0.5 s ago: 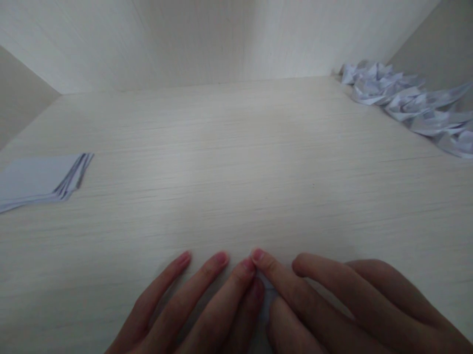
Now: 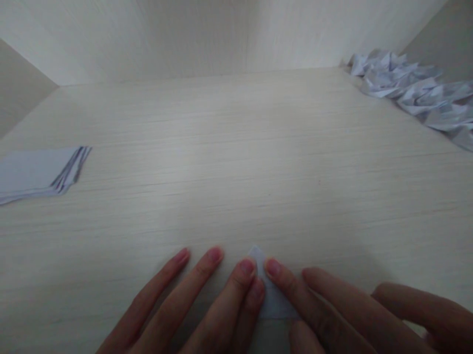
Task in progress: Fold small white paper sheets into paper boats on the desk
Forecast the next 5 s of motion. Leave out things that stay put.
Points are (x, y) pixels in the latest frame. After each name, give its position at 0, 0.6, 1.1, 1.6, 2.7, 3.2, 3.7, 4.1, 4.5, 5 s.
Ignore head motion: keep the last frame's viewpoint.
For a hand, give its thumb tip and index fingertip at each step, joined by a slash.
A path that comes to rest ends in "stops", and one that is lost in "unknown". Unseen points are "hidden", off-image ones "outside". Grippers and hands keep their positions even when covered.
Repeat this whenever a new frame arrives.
small folded white paper: hidden (262, 289) (268, 300) (268, 283) (304, 222) (327, 222) (332, 221) (340, 247) (354, 284) hidden

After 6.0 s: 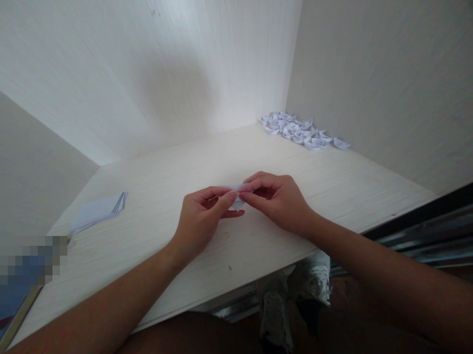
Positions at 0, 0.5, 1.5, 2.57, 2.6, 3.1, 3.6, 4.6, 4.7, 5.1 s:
small folded white paper: (236, 195) (235, 196) (247, 190) (237, 197) (237, 197) (235, 198) (234, 199) (239, 196) stops
left hand: (239, 193)/(237, 194) (242, 197)/(228, 177) (229, 187)/(217, 170) (242, 202)/(237, 193) (242, 202)/(237, 192) (243, 202)/(241, 193) (244, 200)/(241, 196) (243, 198)/(238, 195) (243, 197)/(238, 194) (242, 199)/(241, 198)
right hand: (239, 195)/(239, 195) (238, 197)/(247, 185) (250, 191)/(252, 177) (246, 198)/(244, 196) (246, 198)/(243, 196) (246, 198)/(241, 194) (242, 198)/(241, 197) stops

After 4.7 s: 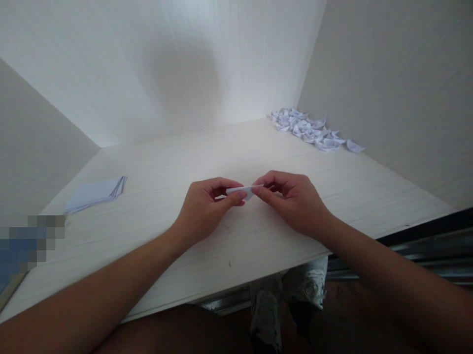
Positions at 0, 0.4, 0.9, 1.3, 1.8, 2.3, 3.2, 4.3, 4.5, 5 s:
small folded white paper: (245, 191) (246, 193) (247, 196) (246, 201) (242, 194) (252, 191) (236, 182) (244, 179) stops
left hand: (250, 192)/(244, 189) (248, 193)/(247, 193) (248, 195)/(251, 196) (248, 197)/(248, 201) (241, 189)/(236, 195) (236, 182)/(229, 189) (242, 181)/(239, 176) (240, 184)/(235, 184) (241, 186)/(237, 188) (241, 183)/(236, 190)
right hand: (252, 188)/(252, 192) (249, 191)/(250, 192) (250, 192)/(250, 197) (248, 197)/(250, 203) (264, 178)/(266, 182) (259, 185)/(265, 195) (239, 189)/(240, 185) (235, 185)/(238, 191) (235, 186)/(237, 193) (235, 189)/(240, 202)

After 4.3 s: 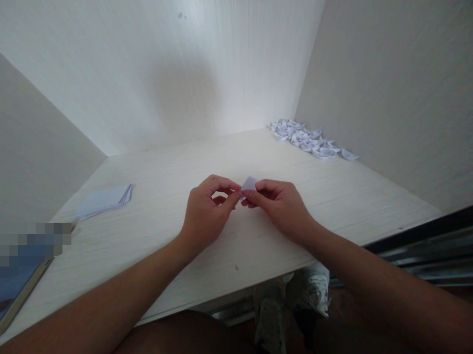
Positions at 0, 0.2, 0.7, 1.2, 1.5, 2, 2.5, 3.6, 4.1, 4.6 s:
small folded white paper: (248, 187) (247, 188) (249, 190) (242, 192) (241, 192) (240, 189) (238, 193) (247, 197) stops
left hand: (245, 191)/(240, 191) (246, 193)/(242, 195) (246, 190)/(241, 197) (244, 185)/(240, 195) (247, 187)/(243, 199) (249, 191)/(249, 197) (247, 193)/(235, 189) (253, 207)/(250, 199) (255, 206)/(251, 201) (254, 198)/(250, 202)
right hand: (240, 193)/(243, 198) (240, 193)/(242, 199) (241, 196)/(245, 208) (246, 196)/(240, 193) (246, 195)/(244, 193) (246, 194)/(242, 190) (244, 200)/(239, 192) (250, 194)/(251, 194) (255, 199)/(252, 199) (253, 199)/(253, 202)

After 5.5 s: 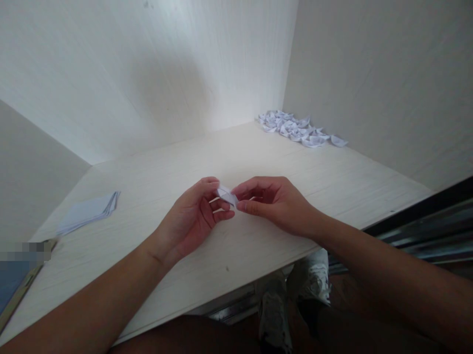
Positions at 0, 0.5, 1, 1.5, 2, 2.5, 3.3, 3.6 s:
small folded white paper: (227, 196) (231, 205) (233, 204) (232, 201) (231, 200) (232, 201) (237, 198) (238, 206)
left hand: (218, 184)/(221, 182) (223, 194)/(226, 191) (222, 193)/(228, 189) (222, 192)/(227, 187) (222, 191)/(228, 187) (222, 192)/(227, 186) (234, 202)/(229, 186) (235, 209)/(237, 200)
right hand: (236, 208)/(233, 196) (242, 213)/(238, 199) (245, 214)/(241, 202) (244, 208)/(244, 207) (246, 207)/(242, 209) (245, 210)/(244, 211) (247, 188)/(249, 185) (241, 192)/(243, 189)

